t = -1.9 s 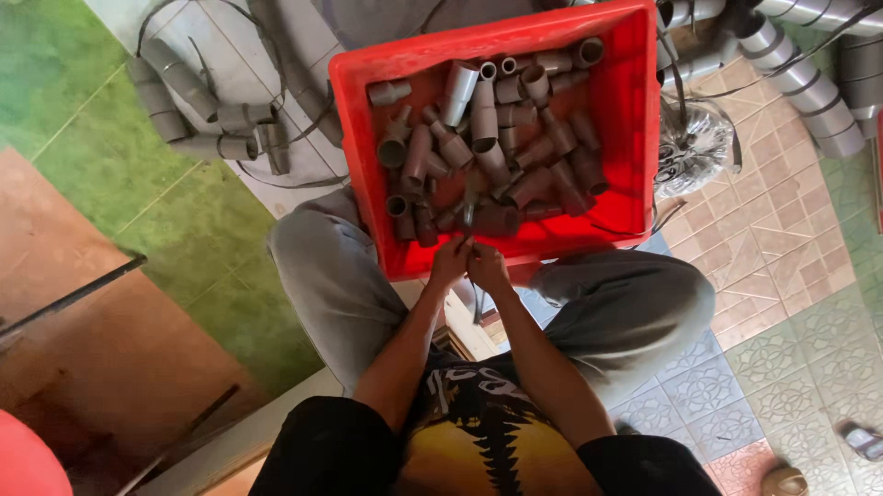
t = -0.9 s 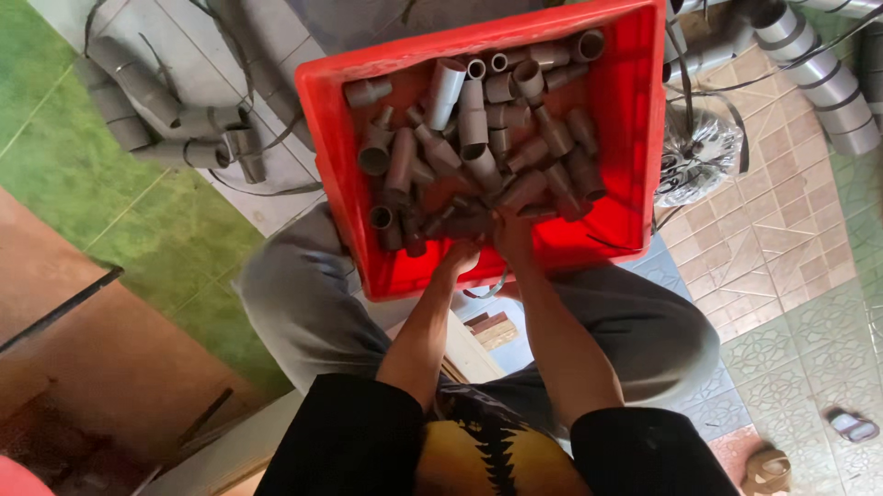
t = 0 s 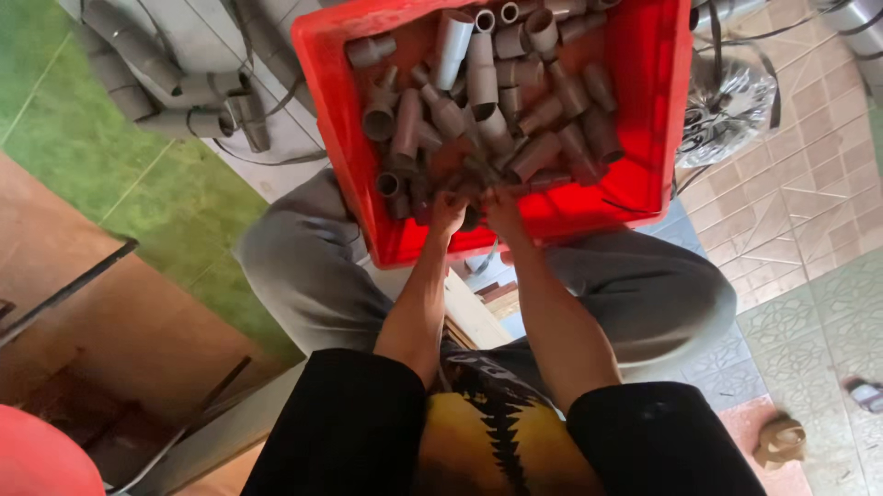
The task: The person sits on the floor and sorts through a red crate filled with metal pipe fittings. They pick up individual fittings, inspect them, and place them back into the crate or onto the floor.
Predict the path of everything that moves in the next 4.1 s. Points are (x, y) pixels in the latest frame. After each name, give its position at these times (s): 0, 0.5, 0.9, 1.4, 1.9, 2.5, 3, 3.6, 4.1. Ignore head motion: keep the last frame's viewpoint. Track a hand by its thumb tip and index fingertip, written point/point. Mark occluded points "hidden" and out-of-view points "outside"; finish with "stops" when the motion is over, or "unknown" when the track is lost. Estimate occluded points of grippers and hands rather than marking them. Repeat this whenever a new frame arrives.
large grey pipe coupling: (469, 201) (453, 202) (439, 223) (402, 213) (415, 221) (448, 244) (455, 247) (454, 262) (461, 259)
grey plastic tying strip: (488, 186) (495, 181) (441, 204) (458, 249) (472, 252) (478, 273) (404, 200) (384, 206) (381, 182)
left hand: (480, 188)/(463, 189) (494, 235)/(456, 199) (472, 218)/(440, 203) (432, 207)/(394, 197) (445, 215)/(419, 197) (482, 248)/(450, 214) (383, 155)/(391, 135) (432, 206)/(423, 206) (418, 203)/(423, 205)
right hand: (487, 175)/(476, 190) (495, 183)/(489, 199) (464, 230)/(460, 221) (470, 273)/(468, 273) (475, 260)/(474, 258) (431, 291)/(444, 259) (444, 286)/(467, 250) (445, 301)/(468, 261) (448, 298)/(476, 255)

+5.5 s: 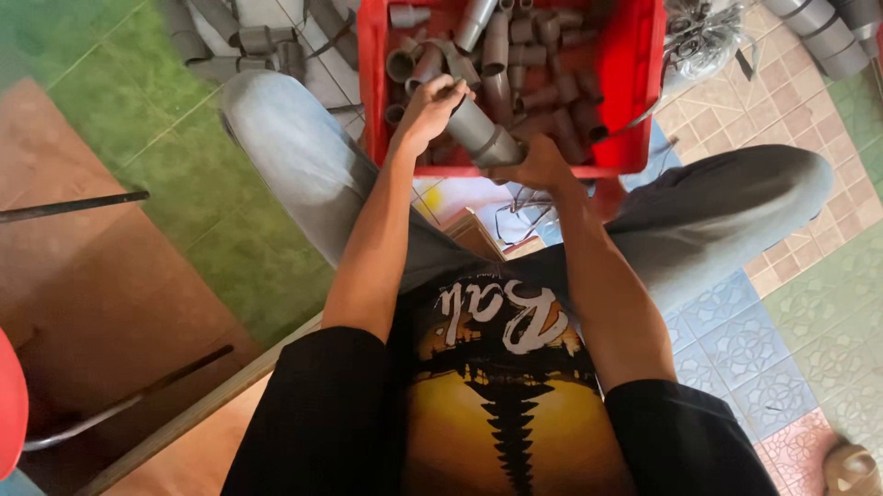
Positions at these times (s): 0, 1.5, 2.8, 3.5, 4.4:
large grey pipe coupling: (481, 135) (496, 144) (501, 120) (494, 116) (503, 120)
grey plastic tying strip: (450, 76) (504, 110) (523, 84) (508, 66) (502, 77)
left hand: (471, 85)/(478, 103) (518, 134)/(495, 146) (506, 107)/(493, 128) (501, 77)/(493, 109) (505, 97)/(503, 115)
right hand: (484, 182)/(496, 153) (469, 159)/(482, 143) (514, 86)/(525, 112) (511, 79)/(508, 106) (514, 95)/(501, 93)

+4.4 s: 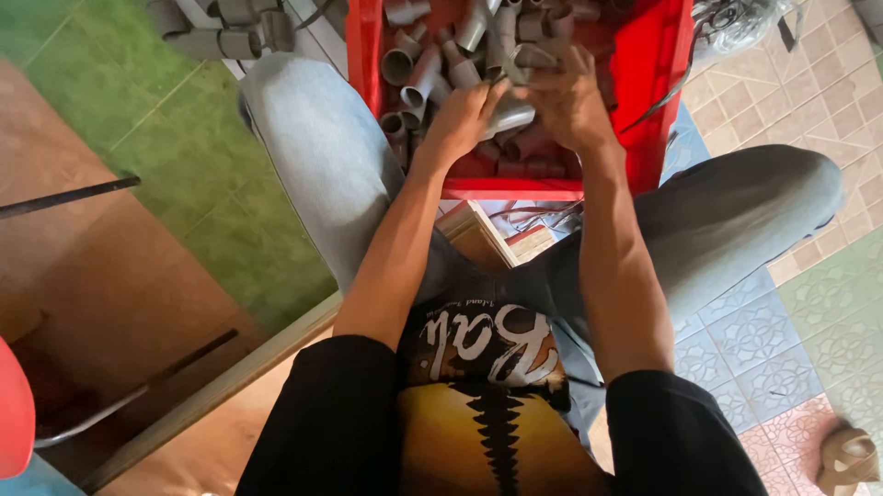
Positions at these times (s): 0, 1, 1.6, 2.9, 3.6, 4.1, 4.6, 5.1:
large grey pipe coupling: (508, 114) (511, 112) (501, 126) (508, 107) (487, 103) (488, 116) (493, 137) (492, 130)
grey plastic tying strip: (508, 66) (522, 70) (505, 99) (511, 104) (475, 67) (492, 56) (488, 71) (468, 57)
left hand: (510, 89)/(508, 107) (506, 98)/(497, 114) (499, 115)/(506, 115) (517, 120)/(510, 130) (449, 21)/(453, 40) (473, 36)/(458, 54) (500, 61)/(480, 93) (472, 38)/(491, 44)
right hand: (520, 90)/(506, 84) (527, 89)/(551, 111) (496, 103)/(513, 95) (509, 92)/(524, 120) (497, 106)/(505, 93) (498, 82)/(511, 100) (476, 106)/(473, 96) (488, 93)/(497, 102)

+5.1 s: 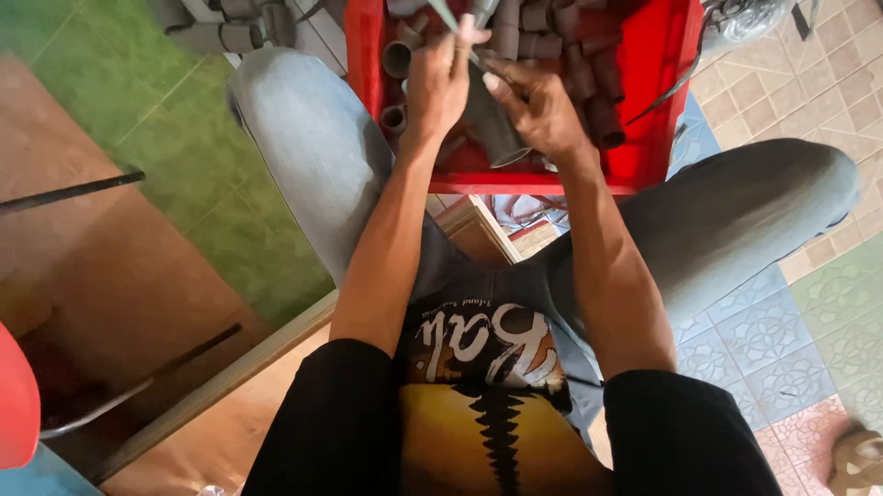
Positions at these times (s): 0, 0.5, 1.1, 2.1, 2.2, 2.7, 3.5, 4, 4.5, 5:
large grey pipe coupling: (491, 121) (470, 95) (494, 116) (485, 98) (484, 93) (466, 94) (493, 110) (500, 106) (496, 116) (497, 114)
grey plastic tying strip: (466, 45) (464, 54) (493, 51) (492, 32) (507, 32) (504, 56) (516, 41) (509, 43) (497, 70) (499, 62)
left hand: (469, 25)/(490, 31) (427, 5)/(446, 16) (488, 50)/(495, 68) (502, 58)/(506, 43) (495, 47)/(499, 24) (448, 34)/(468, 8) (495, 59)/(481, 52) (499, 66)/(490, 63) (501, 63)/(481, 64) (492, 56)/(484, 59)
right hand: (486, 83)/(497, 92) (497, 90)/(512, 106) (518, 58)/(525, 62) (496, 68)/(504, 78) (500, 60)/(508, 75) (481, 84)/(483, 94) (510, 61)/(509, 70) (504, 58)/(518, 53) (502, 96)/(491, 91) (500, 87)/(516, 67)

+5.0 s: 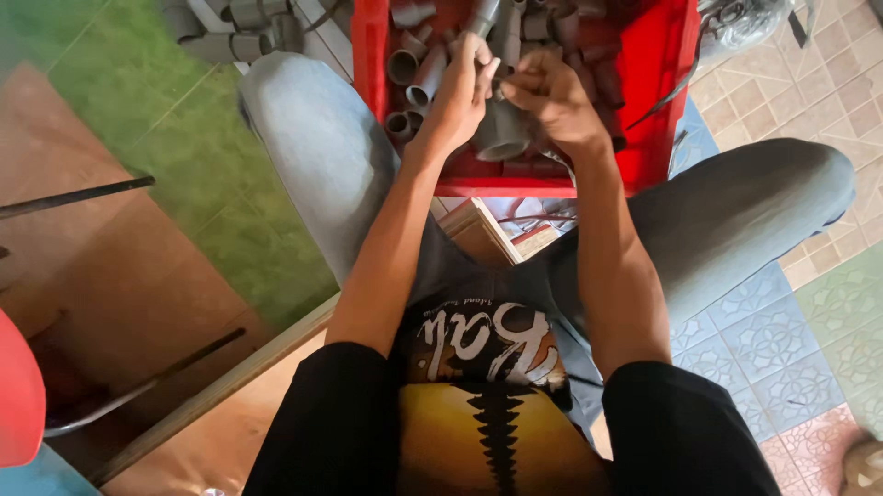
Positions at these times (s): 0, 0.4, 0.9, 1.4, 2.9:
grey plastic tying strip: (502, 72) (509, 75) (520, 77) (514, 82) (523, 106)
left hand: (495, 66)/(487, 68) (497, 72)/(501, 64) (511, 89)/(500, 93) (517, 97)/(503, 91) (515, 121)/(517, 148)
right hand: (504, 95)/(519, 76) (512, 80)/(525, 70) (524, 71)/(534, 73) (515, 80)/(525, 86) (514, 82)/(522, 86)

